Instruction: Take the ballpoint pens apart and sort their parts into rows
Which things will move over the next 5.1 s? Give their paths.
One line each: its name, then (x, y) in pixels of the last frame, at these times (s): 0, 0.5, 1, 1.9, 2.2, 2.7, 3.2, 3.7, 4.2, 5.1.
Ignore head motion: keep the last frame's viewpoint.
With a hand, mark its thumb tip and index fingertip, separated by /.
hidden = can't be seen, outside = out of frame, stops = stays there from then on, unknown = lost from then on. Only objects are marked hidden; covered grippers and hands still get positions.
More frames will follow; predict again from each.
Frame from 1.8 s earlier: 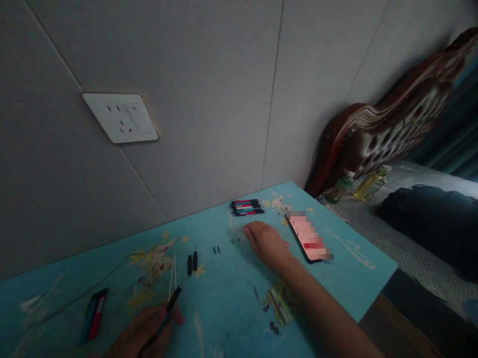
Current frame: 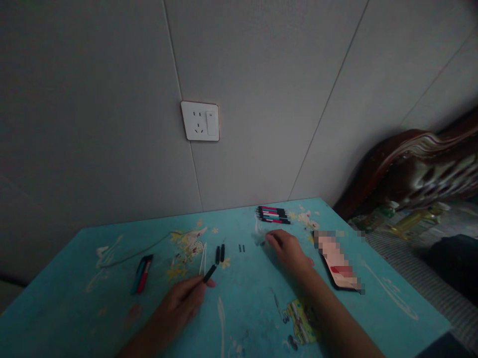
blue pen barrel: (197, 287) (214, 302) (208, 299) (217, 284) (211, 274) (212, 286) (212, 299) (211, 294) (211, 289) hidden
black pen grip: (210, 272) (229, 299) (227, 294) (240, 282) (246, 273) (214, 292) (196, 348) (196, 348) (205, 309) (219, 256)
white ink refill: hidden hidden hidden hidden (224, 269) (225, 286) (232, 299) (235, 333) (232, 289) (208, 263)
right hand: (267, 240)/(265, 241) (224, 305)/(227, 310) (221, 305)/(224, 288) (229, 290)/(222, 284) (245, 276)/(238, 272) (233, 286)/(230, 284) (250, 252)/(254, 253) (251, 255)/(251, 253) (227, 277)/(224, 276) (229, 259)/(229, 248)

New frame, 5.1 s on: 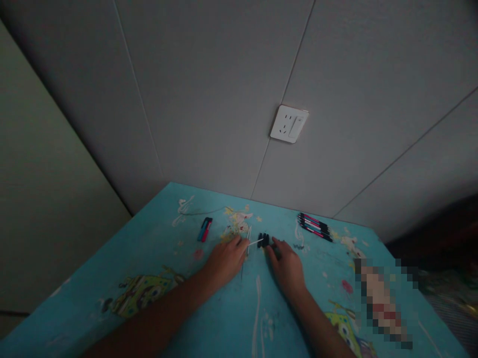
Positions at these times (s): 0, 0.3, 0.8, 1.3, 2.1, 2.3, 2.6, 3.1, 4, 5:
blue pen barrel: hidden hidden hidden hidden (246, 256) (247, 257) (247, 258) (243, 257) (255, 259) (256, 265)
left hand: (245, 251)/(247, 248) (246, 251)/(248, 249) (244, 247)/(248, 240) (243, 249)/(243, 248) (248, 258)/(250, 255) (248, 258)/(251, 254) (248, 259)/(251, 255) (246, 257)/(248, 254) (255, 260)/(260, 252) (256, 257)/(255, 246)
right hand: (271, 248)/(271, 238) (272, 249)/(269, 239) (275, 251)/(270, 247) (254, 258)/(254, 250) (256, 259)/(253, 253) (257, 258)/(253, 247) (256, 259)/(253, 246) (255, 259)/(253, 249) (264, 262)/(259, 260) (255, 277)/(250, 278)

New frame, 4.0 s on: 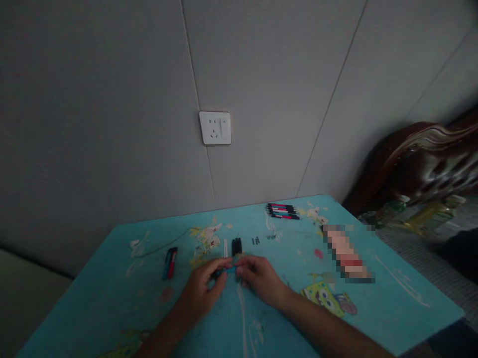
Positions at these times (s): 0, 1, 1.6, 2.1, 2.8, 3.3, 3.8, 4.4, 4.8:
blue pen barrel: (226, 271) (227, 277) (216, 276) (158, 256) (164, 259) (167, 254) (166, 258) (165, 263) (165, 263)
red pen barrel: (282, 217) (282, 217) (282, 217) (282, 217) (282, 217) (285, 217) (285, 216) (225, 270) (227, 275)
black pen grip: (294, 218) (294, 218) (294, 218) (294, 218) (294, 218) hidden hidden (234, 266) (236, 270)
left hand: (228, 272)/(233, 261) (225, 269)/(222, 258) (214, 262)/(215, 250) (166, 251)/(165, 249) (167, 253)/(168, 247) (179, 251)/(169, 241) (202, 256)/(203, 241) (222, 273)/(224, 266) (225, 277)/(230, 270)
right hand: (238, 269)/(235, 268) (229, 290)/(227, 293) (225, 291)/(221, 274) (227, 293)/(224, 301) (234, 282)/(227, 285) (294, 225)/(293, 218) (296, 222)/(293, 221) (245, 265)/(249, 275) (244, 270)/(249, 276)

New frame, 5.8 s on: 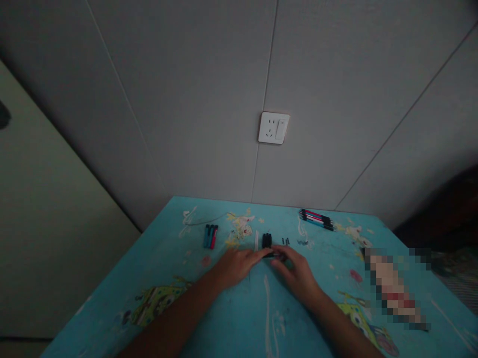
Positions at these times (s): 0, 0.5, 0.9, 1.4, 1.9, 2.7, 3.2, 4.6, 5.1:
black pen grip: (269, 255) (267, 256) (267, 259) (269, 257) (268, 259) (268, 260) (261, 264) stops
small silver pen tip: hidden hidden (272, 258) (300, 240) (315, 240) (309, 242) stops
right hand: (276, 260)/(272, 252) (276, 257)/(273, 261) (272, 260)/(270, 257) (301, 242)/(300, 242) (317, 244)/(315, 243) (313, 245)/(310, 233) (269, 265)/(267, 276) (262, 268)/(261, 256) (263, 266)/(260, 260)

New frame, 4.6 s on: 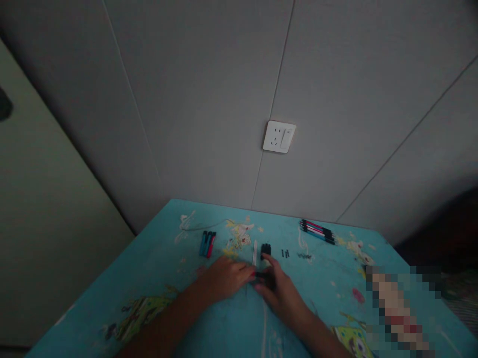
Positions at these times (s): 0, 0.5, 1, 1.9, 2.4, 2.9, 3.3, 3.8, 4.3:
red pen barrel: (250, 275) (249, 274) (243, 262) (240, 258) stops
black pen grip: (261, 275) (261, 275) (282, 267) (276, 257) (273, 252) stops
left hand: (251, 279)/(249, 274) (248, 275)/(247, 271) (235, 263)/(253, 257) (233, 260)/(250, 255) stops
right hand: (260, 282)/(260, 269) (261, 280)/(258, 273) (280, 272)/(276, 267) (280, 261)/(276, 246) (272, 264)/(272, 266) (297, 258)/(297, 261) (292, 258)/(293, 259) (292, 261)/(294, 252) (290, 260)/(290, 253)

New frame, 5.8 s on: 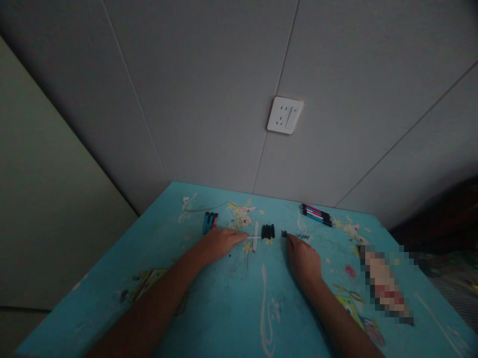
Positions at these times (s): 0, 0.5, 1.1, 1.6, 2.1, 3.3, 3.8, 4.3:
red pen barrel: (240, 237) (241, 237) (248, 248) (241, 233) (248, 244) (250, 248) (256, 253) (261, 244)
white ink refill: (255, 237) (257, 238) (263, 249) (270, 236) (260, 239) (258, 234) (259, 230) (259, 230)
left hand: (238, 242)/(248, 237) (237, 241)/(249, 237) (241, 248)/(255, 243) (244, 237)/(251, 224) (250, 249)/(255, 240) (251, 251)/(255, 245) (258, 256)/(265, 252) (260, 245)/(261, 246)
right hand: (290, 242)/(288, 237) (287, 238)/(285, 233) (268, 253)/(264, 250) (278, 248)/(276, 251) (265, 252)/(268, 254) (265, 254)/(257, 243) (257, 268)/(256, 258) (270, 253)/(266, 250)

